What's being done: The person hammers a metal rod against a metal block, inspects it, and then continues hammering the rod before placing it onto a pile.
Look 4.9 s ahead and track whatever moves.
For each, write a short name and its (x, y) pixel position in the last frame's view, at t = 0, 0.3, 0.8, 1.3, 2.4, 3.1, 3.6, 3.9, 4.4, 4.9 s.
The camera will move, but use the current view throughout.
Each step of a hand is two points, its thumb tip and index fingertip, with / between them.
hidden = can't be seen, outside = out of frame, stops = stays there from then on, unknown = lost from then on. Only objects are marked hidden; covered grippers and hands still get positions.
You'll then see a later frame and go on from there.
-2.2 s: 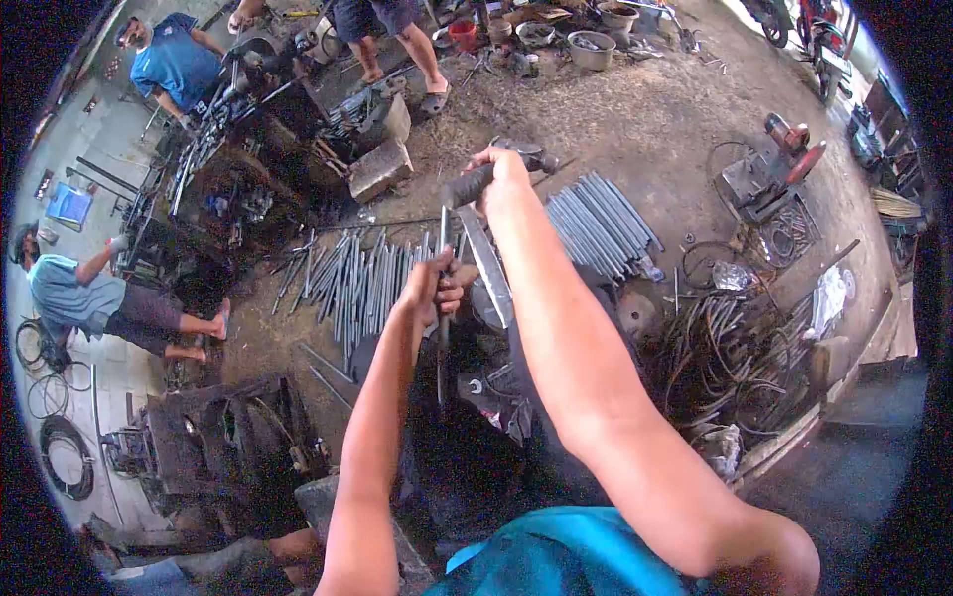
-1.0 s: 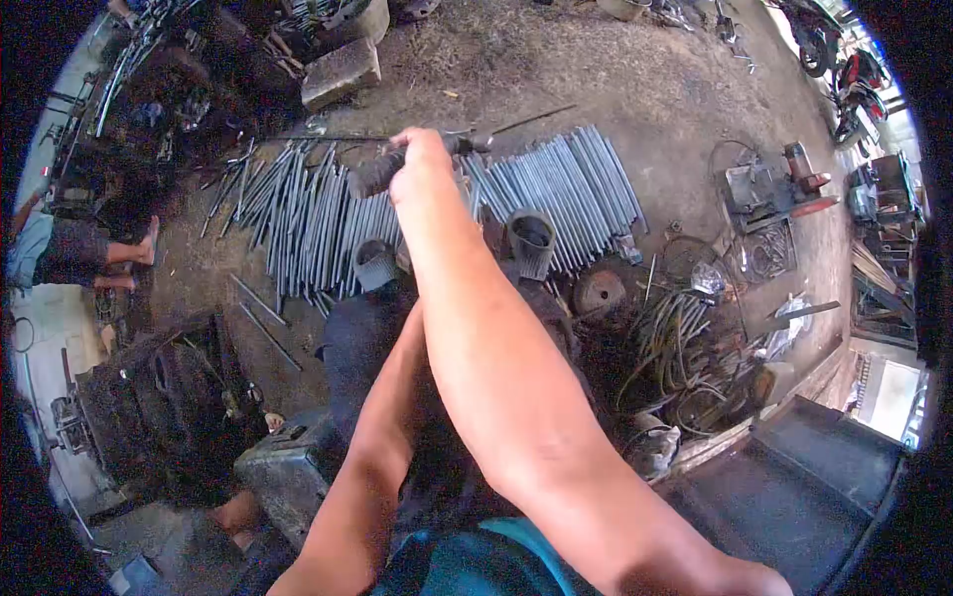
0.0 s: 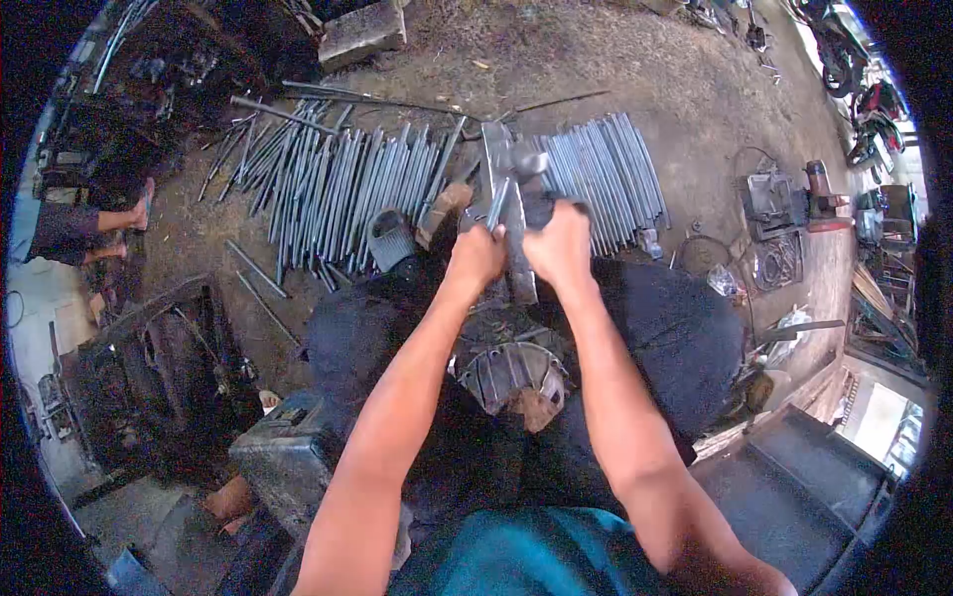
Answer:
ball-peen hammer with black wrapped handle: (536, 197) (576, 150) (563, 157) (545, 181) (537, 186) (566, 172) (549, 185) (598, 174) (597, 140) (584, 162)
left hand: (501, 227)/(487, 244) (500, 232)/(486, 247) (510, 227)/(492, 247) (502, 236)/(486, 248) (500, 243)/(483, 248) (507, 245)/(498, 274) (497, 240)/(491, 271) (502, 243)/(483, 261) stops
right hand: (528, 225)/(550, 213) (552, 179)/(571, 163) (560, 187)/(572, 172) (556, 218)/(566, 209) (545, 213)/(558, 205) (558, 205)/(569, 196) (555, 223)/(569, 218) (555, 193)/(574, 184) (567, 173)/(584, 160) (573, 196)/(594, 181)

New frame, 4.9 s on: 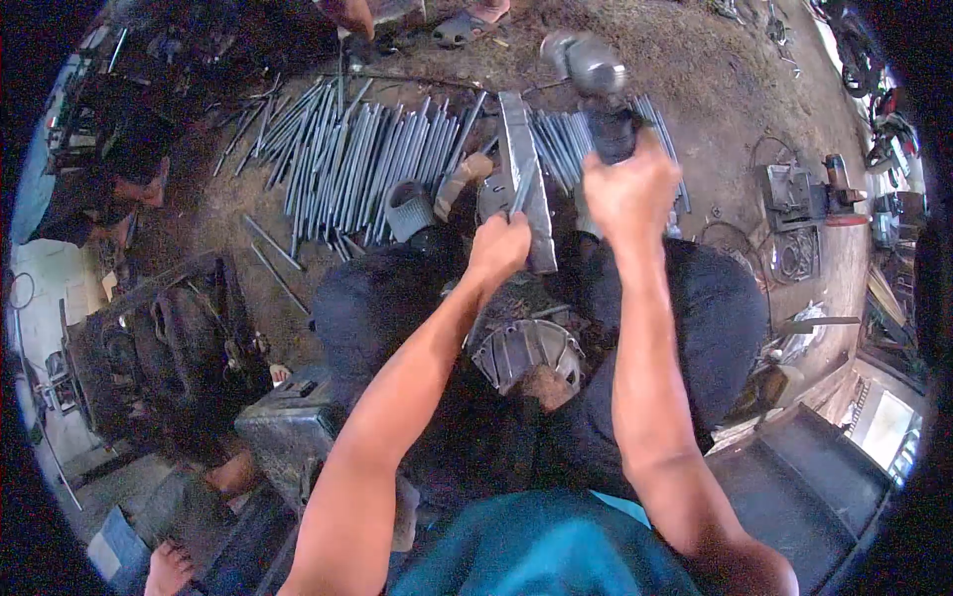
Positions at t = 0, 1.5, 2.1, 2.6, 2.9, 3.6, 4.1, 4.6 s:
ball-peen hammer with black wrapped handle: (608, 119) (564, 173) (563, 174) (565, 167) (631, 123) (649, 141) (665, 120) (648, 120)
left hand: (519, 211)/(506, 227) (514, 227)/(498, 235) (519, 222)/(497, 240) (520, 227)/(495, 242) (519, 222)/(503, 244) (518, 227)/(506, 246) (521, 223)/(516, 248) (532, 230)/(512, 245)
right hand: (597, 152)/(618, 138) (570, 209)/(578, 199) (567, 207)/(583, 199) (560, 197)/(581, 189) (594, 140)/(618, 131) (597, 148)/(620, 144) (613, 146)/(628, 139) (617, 161)/(637, 151)

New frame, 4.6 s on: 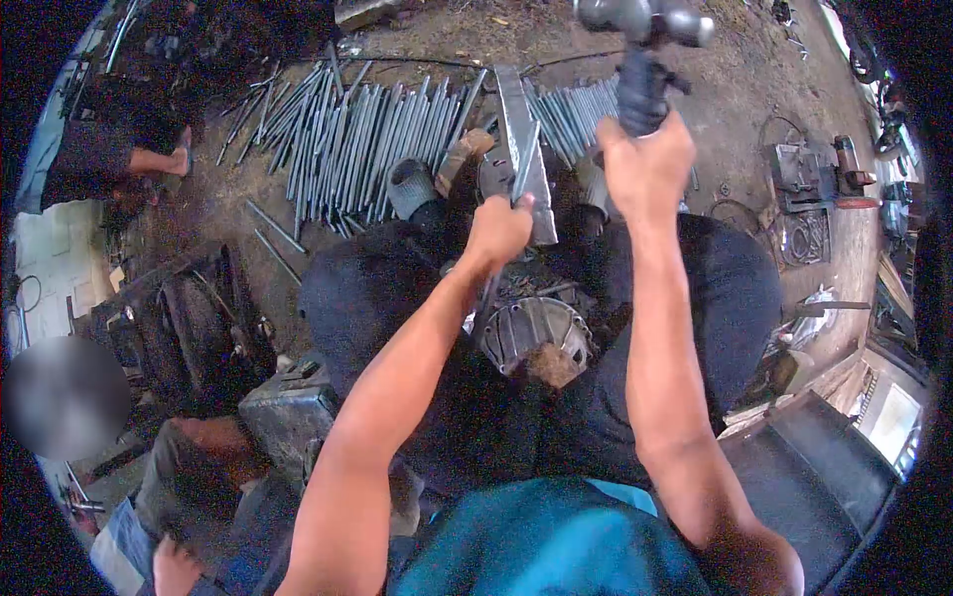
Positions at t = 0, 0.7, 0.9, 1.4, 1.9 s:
ball-peen hammer with black wrapped handle: (642, 77) (656, 91) (609, 125) (641, 104) (657, 83)
left hand: (531, 199)/(511, 216) (519, 186)/(498, 203) (514, 197)/(493, 211) (512, 208)/(496, 217) (512, 214)/(498, 219)
right hand: (611, 119)/(633, 110) (627, 135)/(649, 124) (584, 154)/(608, 140) (597, 132)/(630, 114) (615, 122)/(640, 99)

